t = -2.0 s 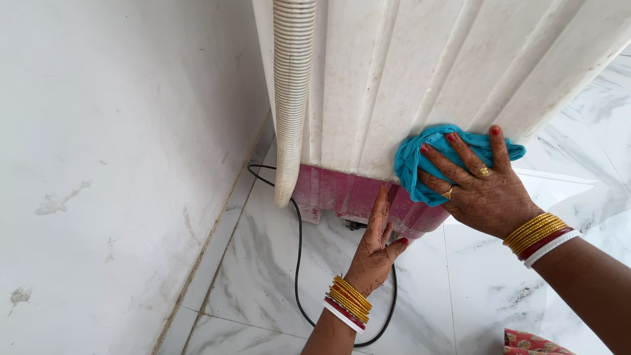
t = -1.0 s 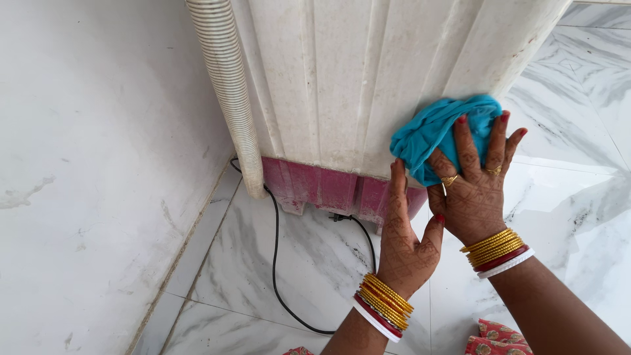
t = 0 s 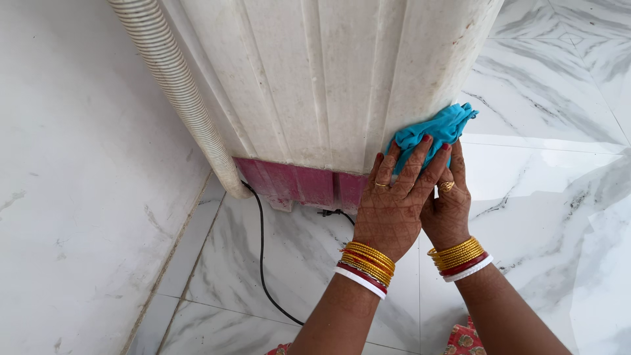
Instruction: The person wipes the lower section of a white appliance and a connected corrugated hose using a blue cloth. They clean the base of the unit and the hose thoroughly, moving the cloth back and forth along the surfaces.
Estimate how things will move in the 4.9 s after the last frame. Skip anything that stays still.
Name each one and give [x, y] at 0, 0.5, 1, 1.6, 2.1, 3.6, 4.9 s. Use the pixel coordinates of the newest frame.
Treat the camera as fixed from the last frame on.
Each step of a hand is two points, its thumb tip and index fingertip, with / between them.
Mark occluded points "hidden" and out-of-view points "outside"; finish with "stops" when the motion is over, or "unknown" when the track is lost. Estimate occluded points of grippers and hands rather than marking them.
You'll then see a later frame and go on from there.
blue cloth: [432, 136] [405, 167] [394, 191] [398, 182] [397, 190] [353, 83] [250, 78]
left hand: [427, 192]/[450, 158] [390, 204]/[399, 173] [379, 213]/[380, 185] [381, 214]/[357, 184] [373, 199]/[372, 197] [316, 216]/[309, 180] [199, 211]/[213, 179]
right hand: [416, 183]/[437, 149] [399, 197]/[395, 181] [393, 212]/[397, 187] [402, 202]/[416, 173] [408, 208]/[415, 175] [338, 124]/[318, 89] [252, 127]/[221, 104]

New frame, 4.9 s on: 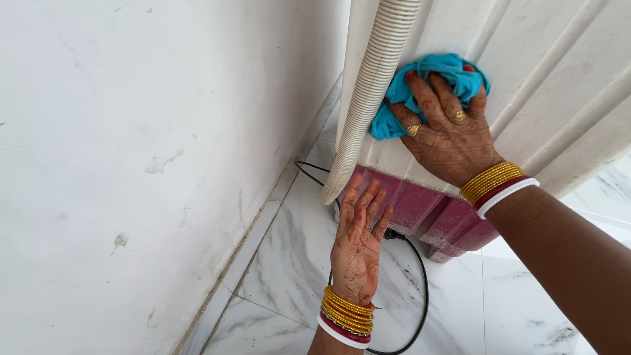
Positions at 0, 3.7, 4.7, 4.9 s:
blue cloth: [426, 91] hidden [547, 148] [563, 120]
left hand: [359, 206]/[360, 178] [418, 227]/[424, 206] [420, 236]/[424, 218] [420, 236]/[425, 216]

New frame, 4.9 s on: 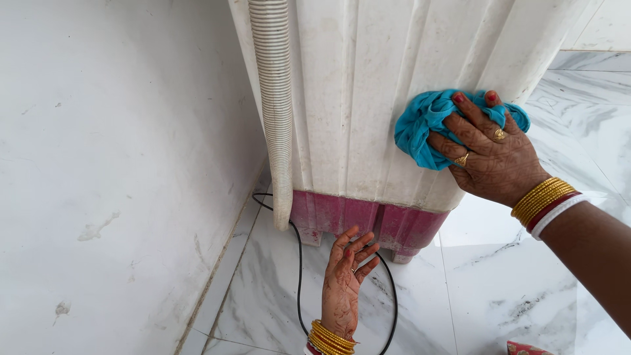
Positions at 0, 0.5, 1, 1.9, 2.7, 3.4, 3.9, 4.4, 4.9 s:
blue cloth: [446, 125] [441, 178] [459, 128] [455, 123] [480, 74] outside outside outside outside
left hand: [345, 247]/[356, 227] [310, 245]/[346, 219] [317, 245]/[359, 223] [384, 259]/[358, 223] [466, 127]/[496, 89] [509, 29]/outside [526, 6]/outside outside [550, 37]/outside
right hand: [448, 160]/[426, 141] [454, 201]/[426, 185] [452, 154]/[439, 142] [438, 166]/[434, 138] [469, 121]/[491, 65] [546, 21]/outside outside outside [577, 41]/outside

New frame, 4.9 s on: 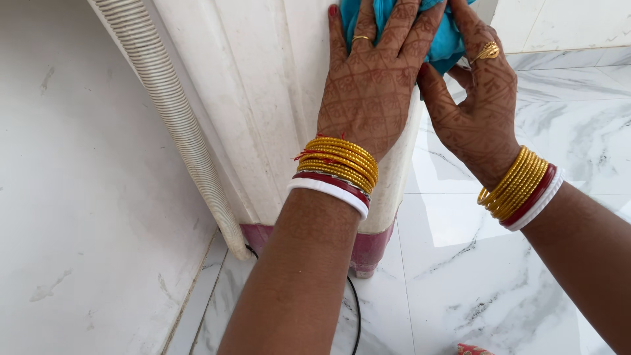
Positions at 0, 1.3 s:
blue cloth: [419, 25] [387, 126]
left hand: [409, 72]/[438, 11] [375, 162]/[384, 112]
right hand: [417, 80]/[452, 15] [395, 159]/[393, 122]

